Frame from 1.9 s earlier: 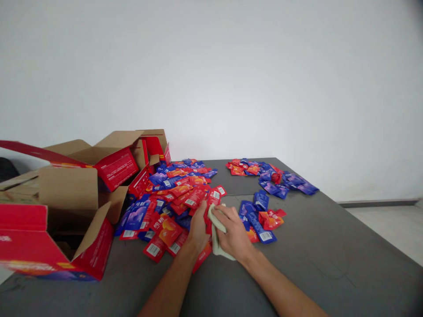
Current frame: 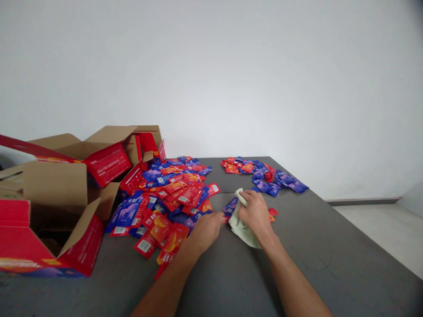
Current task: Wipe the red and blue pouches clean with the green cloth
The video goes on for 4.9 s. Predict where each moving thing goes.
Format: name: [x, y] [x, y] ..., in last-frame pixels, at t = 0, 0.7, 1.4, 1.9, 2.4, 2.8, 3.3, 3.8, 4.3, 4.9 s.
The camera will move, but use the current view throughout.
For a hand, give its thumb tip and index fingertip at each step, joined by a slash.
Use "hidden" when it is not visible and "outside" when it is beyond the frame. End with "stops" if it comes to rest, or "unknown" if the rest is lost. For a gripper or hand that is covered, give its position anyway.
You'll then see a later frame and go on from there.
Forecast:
pale green cloth: [241, 225] [217, 229] [215, 234] [216, 231] [208, 236] [217, 225] [232, 240] [232, 248] [231, 245] [217, 234]
red pouch: [225, 220] [207, 215] [209, 198] [208, 198] [208, 200] [210, 212] [178, 197] [167, 224] stops
blue pouch: [240, 208] [240, 208] [240, 208] [240, 208] [240, 208] [240, 208] [240, 208] [223, 206] [216, 212] [208, 199]
left hand: [225, 219]/[225, 222] [214, 218]/[216, 199] [209, 215]/[208, 195] [208, 211]/[205, 193] [202, 199]/[206, 202] [211, 203]/[215, 200] [187, 200]/[187, 192] [219, 218]/[226, 210] [217, 221]/[218, 210] [212, 207]/[212, 202]
right hand: [245, 205]/[237, 196] [216, 220]/[205, 210] [217, 220]/[206, 209] [219, 213]/[215, 202] [210, 224]/[197, 215] [222, 214]/[212, 201] [233, 216]/[226, 207] [227, 220]/[222, 213] [231, 220]/[224, 214] [218, 211]/[217, 202]

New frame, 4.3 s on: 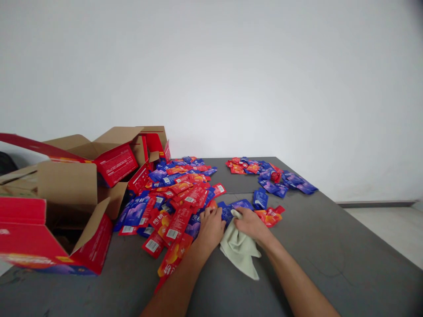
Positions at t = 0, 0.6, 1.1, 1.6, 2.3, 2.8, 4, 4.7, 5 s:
pale green cloth: [239, 247] [225, 236] [234, 219] [225, 232] [218, 235] [216, 243] [245, 254] [235, 244] [226, 234]
blue pouch: [224, 213] [216, 200] [225, 220] [210, 204] [213, 205] [210, 200] [187, 209] stops
blue pouch: [241, 206] [241, 206] [241, 206] [241, 206] [241, 206] [241, 206] [228, 213] [220, 201] [217, 195]
left hand: [224, 222]/[225, 211] [219, 207]/[219, 203] [229, 218]/[231, 203] [210, 205]/[208, 195] [210, 198]/[217, 196] [208, 199]/[208, 190] [223, 226]/[226, 219] unknown
right hand: [238, 221]/[231, 215] [226, 212]/[224, 203] [235, 209]/[227, 198] [228, 224]/[214, 216] [221, 221]/[208, 210] [218, 232]/[202, 225] [240, 226]/[235, 207] [229, 213]/[228, 203] [223, 213]/[220, 205]

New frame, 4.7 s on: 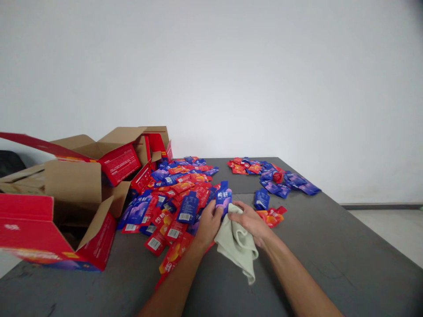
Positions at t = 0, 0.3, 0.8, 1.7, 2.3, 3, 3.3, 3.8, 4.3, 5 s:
pale green cloth: [236, 244] [227, 234] [229, 217] [219, 231] [227, 236] [264, 252] [274, 249] [258, 236] [226, 222] [232, 226]
blue pouch: [221, 201] [218, 195] [222, 219] [213, 200] [220, 212] [215, 212] [216, 215] [216, 215] hidden hidden
red pouch: [272, 217] [272, 217] [272, 217] [272, 217] [272, 217] [272, 217] [272, 217] [251, 211] [228, 199] [223, 202]
right hand: [230, 213]/[230, 203] [224, 213]/[221, 205] [231, 212]/[221, 204] [222, 217]/[216, 211] [229, 216]/[220, 211] [263, 226]/[252, 220] [274, 221]/[264, 215] [259, 210]/[251, 204] [224, 216]/[215, 211] [236, 212]/[230, 202]

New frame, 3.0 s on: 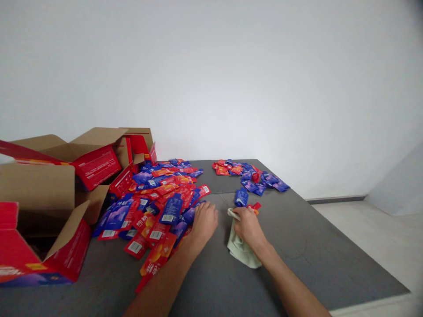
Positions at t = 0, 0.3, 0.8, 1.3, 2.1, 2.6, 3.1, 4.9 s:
pale green cloth: [241, 243] [250, 240] [237, 229] [207, 219] [212, 220] [212, 225] [213, 222] [232, 220]
red pouch: [254, 210] [254, 210] [229, 207] [208, 197] [204, 200] [208, 205] [206, 215] [201, 198]
left hand: [216, 212]/[218, 210] [241, 211]/[242, 210] [228, 214]/[230, 208] [209, 214]/[210, 202] [205, 206]/[204, 197] [206, 205]/[207, 201] [207, 204]/[212, 203] unknown
right hand: [240, 220]/[231, 216] [250, 216]/[242, 211] [237, 206]/[230, 201] [205, 214]/[197, 209] [216, 209]/[210, 201] [215, 206]/[215, 202] [215, 209]/[209, 202] [232, 203]/[229, 195]

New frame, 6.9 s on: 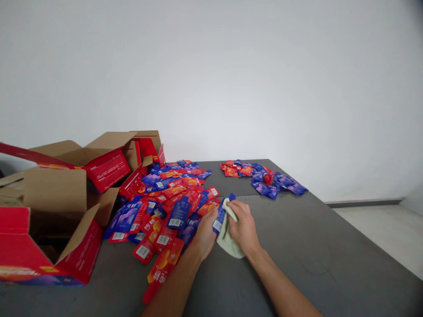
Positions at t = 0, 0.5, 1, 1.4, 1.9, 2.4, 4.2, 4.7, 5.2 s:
pale green cloth: [228, 233] [241, 252] [259, 246] stops
blue pouch: [222, 215] [221, 206] hidden hidden hidden hidden hidden hidden hidden
small pile of red and blue pouches: [263, 178] [263, 178] [263, 178] [263, 178] [263, 178] [263, 178] [259, 173] [265, 191] [265, 191]
left hand: [220, 209]/[223, 206] [219, 209]/[220, 200] [192, 215]/[197, 205] [189, 240]/[195, 221] [199, 220]/[202, 212] [227, 190]/[226, 184] [249, 169]/[245, 165] [252, 181]/[249, 176] [251, 177]/[249, 179]
right hand: [231, 215]/[224, 206] [238, 228]/[228, 223] [198, 256]/[197, 219] [191, 260]/[194, 219] [204, 230]/[201, 209] [230, 193]/[226, 185] unknown

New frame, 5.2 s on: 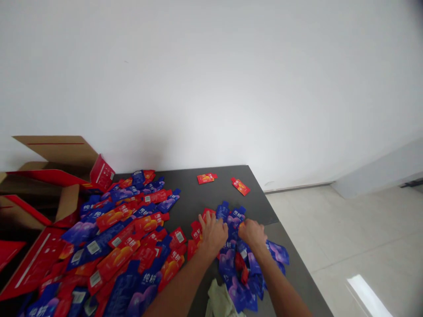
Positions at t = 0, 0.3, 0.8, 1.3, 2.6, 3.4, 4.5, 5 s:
pale green cloth: [221, 301] [221, 301] [221, 301] [221, 301] [221, 301] [202, 299] [177, 294] [178, 302]
small pile of red and blue pouches: [238, 251] [232, 237] [232, 237] [240, 249] outside outside stops
red pouch: [207, 178] [207, 178] [211, 181] [217, 204] [218, 286] hidden hidden hidden
red pouch: [241, 186] [241, 186] [240, 186] [243, 210] [255, 301] hidden hidden hidden
red pouch: hidden hidden hidden hidden [203, 303] [169, 313] outside hidden
left hand: [225, 224]/[222, 220] [221, 200]/[217, 189] [220, 191]/[214, 184] [229, 220]/[223, 208] [202, 299]/[199, 281] [172, 314]/[171, 299] outside/[156, 315] unknown
right hand: [244, 227]/[244, 225] [237, 200]/[239, 196] [232, 192]/[236, 187] [231, 216]/[236, 207] [219, 316]/[228, 300] outside outside outside

